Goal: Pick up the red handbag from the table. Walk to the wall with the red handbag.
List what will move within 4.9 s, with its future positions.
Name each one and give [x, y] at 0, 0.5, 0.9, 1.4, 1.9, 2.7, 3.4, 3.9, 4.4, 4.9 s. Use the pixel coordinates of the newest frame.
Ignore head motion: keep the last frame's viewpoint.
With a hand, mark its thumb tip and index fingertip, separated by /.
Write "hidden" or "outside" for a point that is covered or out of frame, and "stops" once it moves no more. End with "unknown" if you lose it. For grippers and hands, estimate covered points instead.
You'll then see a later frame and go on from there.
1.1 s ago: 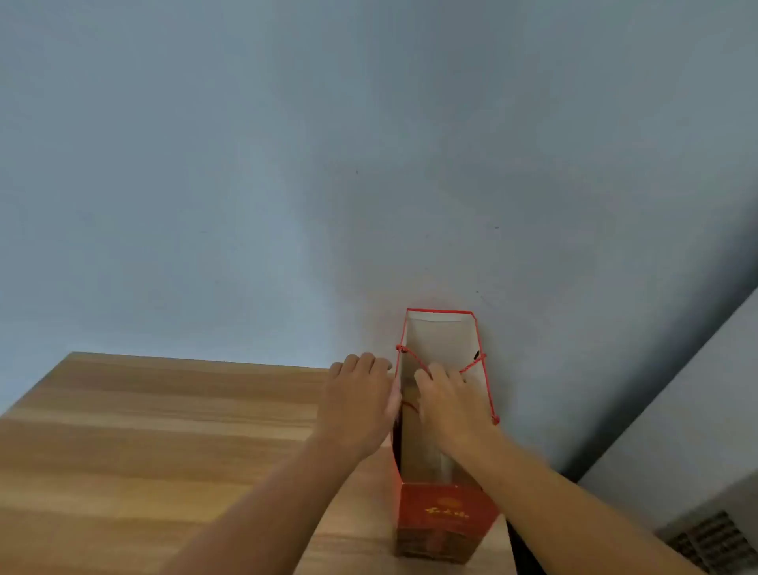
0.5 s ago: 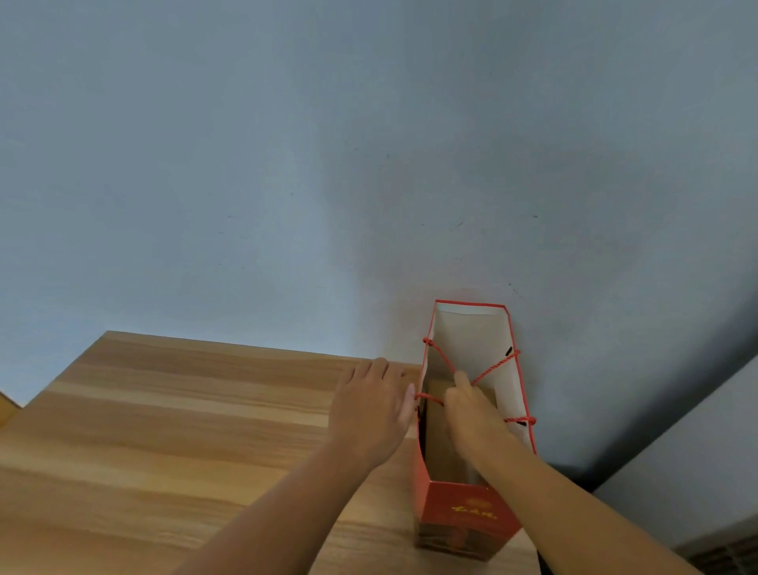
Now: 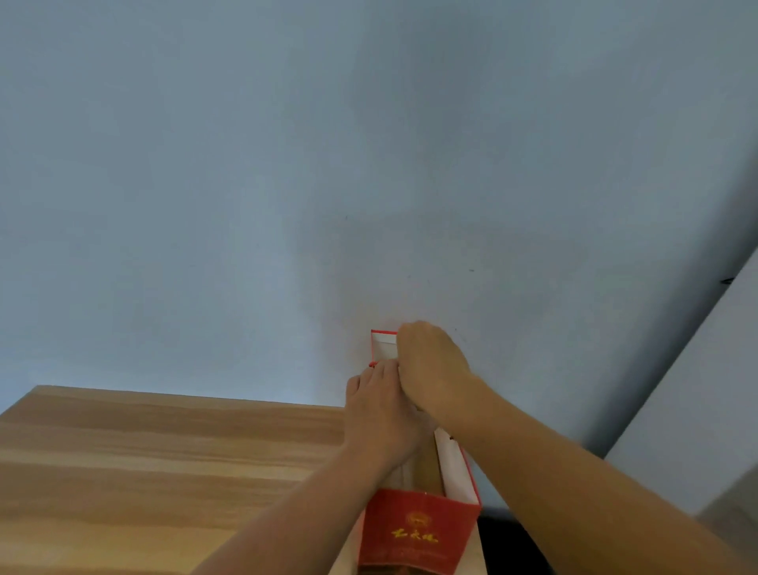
red paper gift bag with rope handles: [419, 480] [361, 520] outside outside hidden hidden hidden outside outside outside
left hand: [433, 396]/[414, 376] [368, 395]/[374, 399] [228, 414]/[261, 411] outside unknown
right hand: [418, 351]/[407, 349] [367, 381]/[370, 388] [267, 411]/[268, 401] outside unknown

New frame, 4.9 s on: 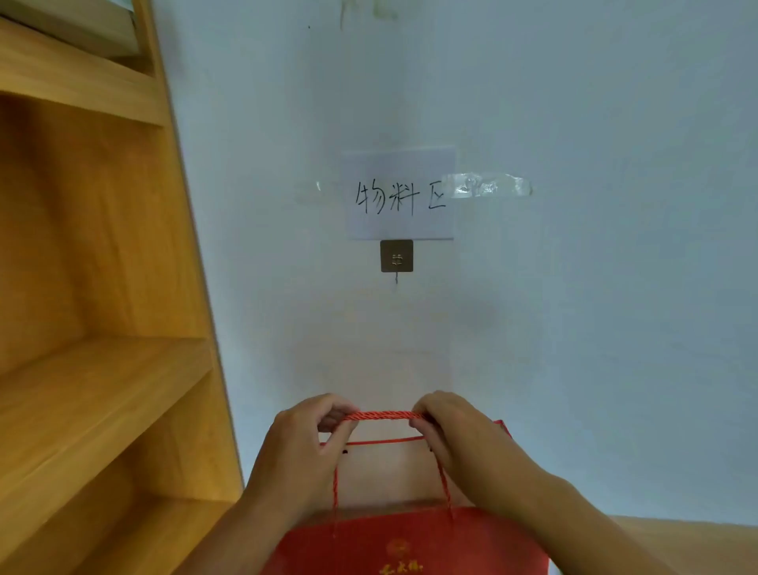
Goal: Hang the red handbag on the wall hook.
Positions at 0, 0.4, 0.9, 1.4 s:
red paper gift bag with rope handles: [400, 528] [398, 436] [372, 359] [391, 340]
left hand: [353, 422]/[360, 416] [364, 351]/[369, 345] [355, 308]/[357, 302] [376, 277]/[378, 273]
right hand: [413, 418]/[413, 427] [413, 347]/[415, 357] [392, 301]/[390, 309] [410, 272]/[410, 281]

